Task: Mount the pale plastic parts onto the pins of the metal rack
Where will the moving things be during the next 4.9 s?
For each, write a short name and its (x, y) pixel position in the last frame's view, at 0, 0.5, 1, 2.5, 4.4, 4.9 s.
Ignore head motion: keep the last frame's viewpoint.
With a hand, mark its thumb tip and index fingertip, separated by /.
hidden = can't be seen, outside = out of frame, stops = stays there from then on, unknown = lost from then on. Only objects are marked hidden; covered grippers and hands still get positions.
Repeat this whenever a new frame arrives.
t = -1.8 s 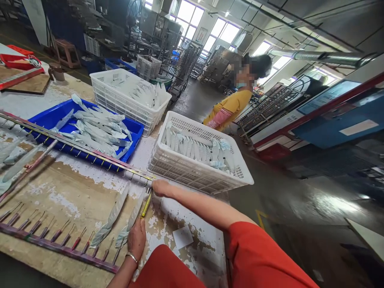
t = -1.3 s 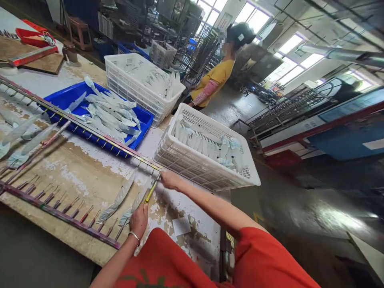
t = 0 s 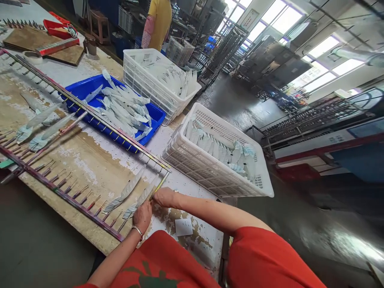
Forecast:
small dark metal hand tool: hidden hidden (170, 183) (171, 196) hidden (168, 219)
left hand: (149, 203)/(149, 206) (148, 205)/(148, 204) (150, 202)/(150, 205) (149, 211)/(147, 201) unknown

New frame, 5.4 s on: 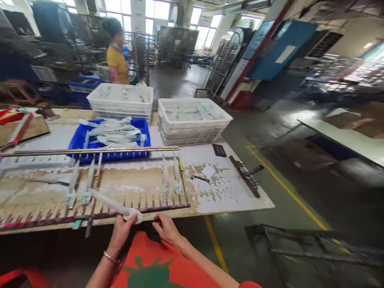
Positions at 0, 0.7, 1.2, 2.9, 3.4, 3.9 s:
pale plastic blade-shaped part: (115, 206) (131, 182) (135, 185) (141, 191) (146, 182) (149, 179)
left hand: (136, 213)/(134, 211) (148, 185)/(146, 190) (152, 188)/(150, 190) (155, 194)/(158, 194) (157, 185)/(156, 189) (156, 183)/(155, 188)

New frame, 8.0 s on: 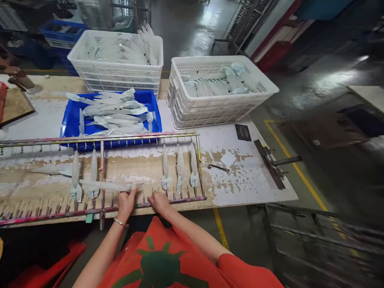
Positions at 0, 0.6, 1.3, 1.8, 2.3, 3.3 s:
pale plastic blade-shaped part: (111, 186) (134, 180) (134, 180) (134, 180) (141, 173) (148, 166)
left hand: (136, 188)/(135, 190) (150, 189)/(146, 196) (151, 188)/(147, 195) (150, 189)/(148, 196) (153, 180)/(151, 185) (154, 171)/(153, 178)

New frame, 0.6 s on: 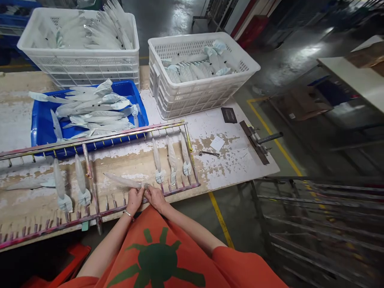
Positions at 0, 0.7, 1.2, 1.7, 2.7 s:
pale plastic blade-shaped part: (126, 182) (126, 181) (126, 182) (132, 172) (139, 164)
left hand: (144, 187)/(141, 195) (145, 187)/(142, 193) (144, 187)/(143, 194) (146, 178)/(145, 182) (145, 169)/(146, 175)

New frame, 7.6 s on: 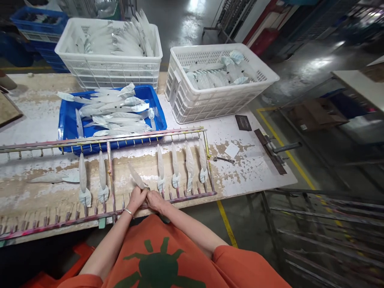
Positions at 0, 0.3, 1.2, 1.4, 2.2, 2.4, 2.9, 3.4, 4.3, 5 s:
pale plastic part with yellow tape: (137, 178) (139, 168) (139, 166) (140, 166) (141, 167) (143, 169) stops
pale plastic blade-shaped part: hidden hidden hidden hidden hidden hidden (120, 127) (104, 127) (84, 203) (104, 195)
left hand: (146, 187)/(147, 187) (145, 174)/(145, 181) (144, 173)/(143, 180) (144, 172)/(144, 179) (147, 175)/(146, 179) (137, 163)/(135, 159) (126, 130)/(122, 129) (106, 117)/(104, 114) (115, 214)/(111, 209) (127, 196)/(126, 197)
right hand: (147, 199)/(145, 195) (145, 198)/(144, 198) (145, 201)/(146, 199) (145, 200)/(146, 199) (145, 201)/(146, 199) (145, 201)/(145, 199) (145, 199)/(146, 198) (159, 176)/(159, 174) (133, 213)/(135, 209) (129, 203)/(131, 201)

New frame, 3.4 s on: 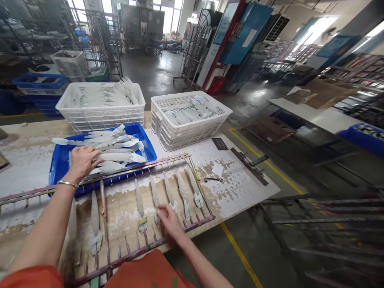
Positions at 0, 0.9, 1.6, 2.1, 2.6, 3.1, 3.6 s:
pale plastic blade-shaped part: (102, 167) (77, 259) (99, 245) (100, 242) (103, 239) (107, 226) (120, 206)
left hand: (104, 158)/(102, 155) (114, 268)/(109, 263) (126, 240)/(124, 243) unknown
right hand: (157, 210)/(157, 207) (134, 263)/(135, 257) (129, 250)/(130, 247) (130, 249)/(131, 246) (131, 247)/(132, 246) (129, 249)/(130, 243) (130, 249)/(130, 247)

